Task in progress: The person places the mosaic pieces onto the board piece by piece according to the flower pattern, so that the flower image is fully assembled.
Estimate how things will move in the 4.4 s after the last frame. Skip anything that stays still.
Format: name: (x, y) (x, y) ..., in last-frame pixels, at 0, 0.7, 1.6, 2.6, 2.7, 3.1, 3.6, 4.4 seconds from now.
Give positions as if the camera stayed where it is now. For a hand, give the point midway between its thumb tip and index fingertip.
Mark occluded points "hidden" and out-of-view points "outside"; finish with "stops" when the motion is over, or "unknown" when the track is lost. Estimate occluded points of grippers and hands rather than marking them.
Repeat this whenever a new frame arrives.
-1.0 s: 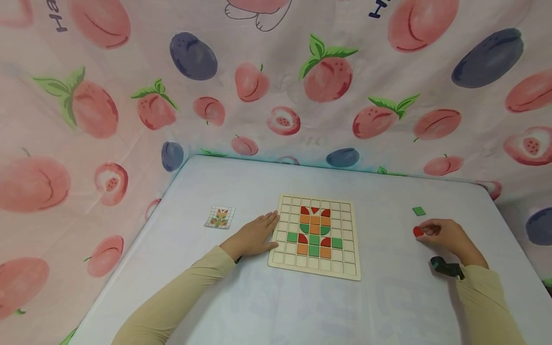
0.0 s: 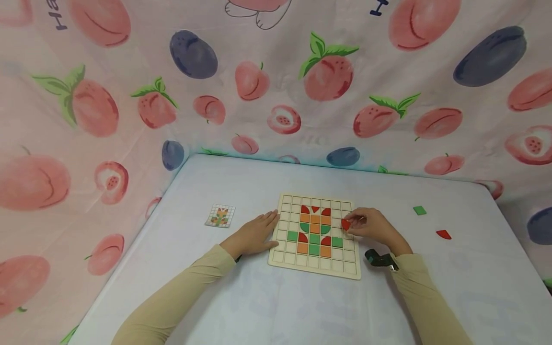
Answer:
red quarter-circle mosaic piece: (346, 224) (300, 237) (293, 246) stops
right hand: (348, 226) (301, 239) (295, 247) (323, 233) (331, 230) (375, 220) (433, 221) (440, 236)

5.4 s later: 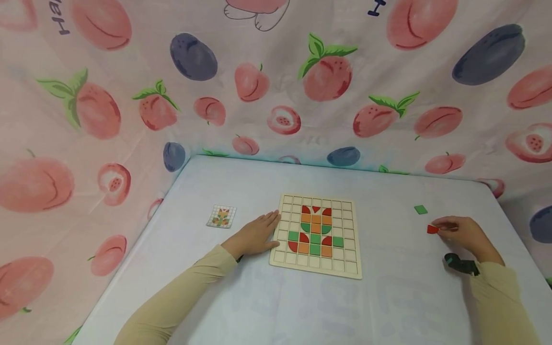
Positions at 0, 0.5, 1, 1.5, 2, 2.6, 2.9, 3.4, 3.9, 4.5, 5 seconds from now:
red quarter-circle mosaic piece: (433, 229) (431, 228) (426, 227) (417, 227) (375, 229) (343, 249) (341, 253) stops
right hand: (435, 230) (428, 231) (425, 230) (417, 230) (376, 231) (343, 250) (343, 254) (343, 253) (342, 252) (378, 223) (415, 204)

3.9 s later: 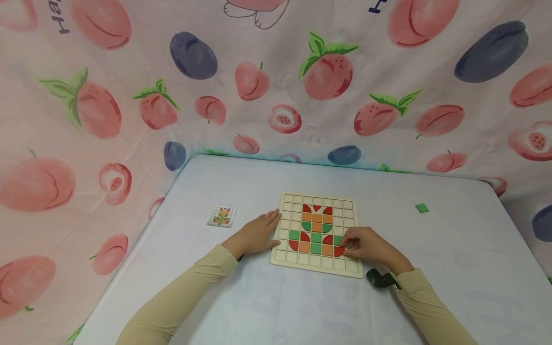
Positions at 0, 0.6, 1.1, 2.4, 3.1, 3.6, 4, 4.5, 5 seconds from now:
green square mosaic piece: (422, 208) (422, 208) hidden (422, 209) (415, 213) (376, 223) (344, 230) (322, 245) hidden
right hand: (343, 251) (379, 222) (416, 203) (419, 210) (415, 217) (377, 224) (344, 232) (323, 247) unknown

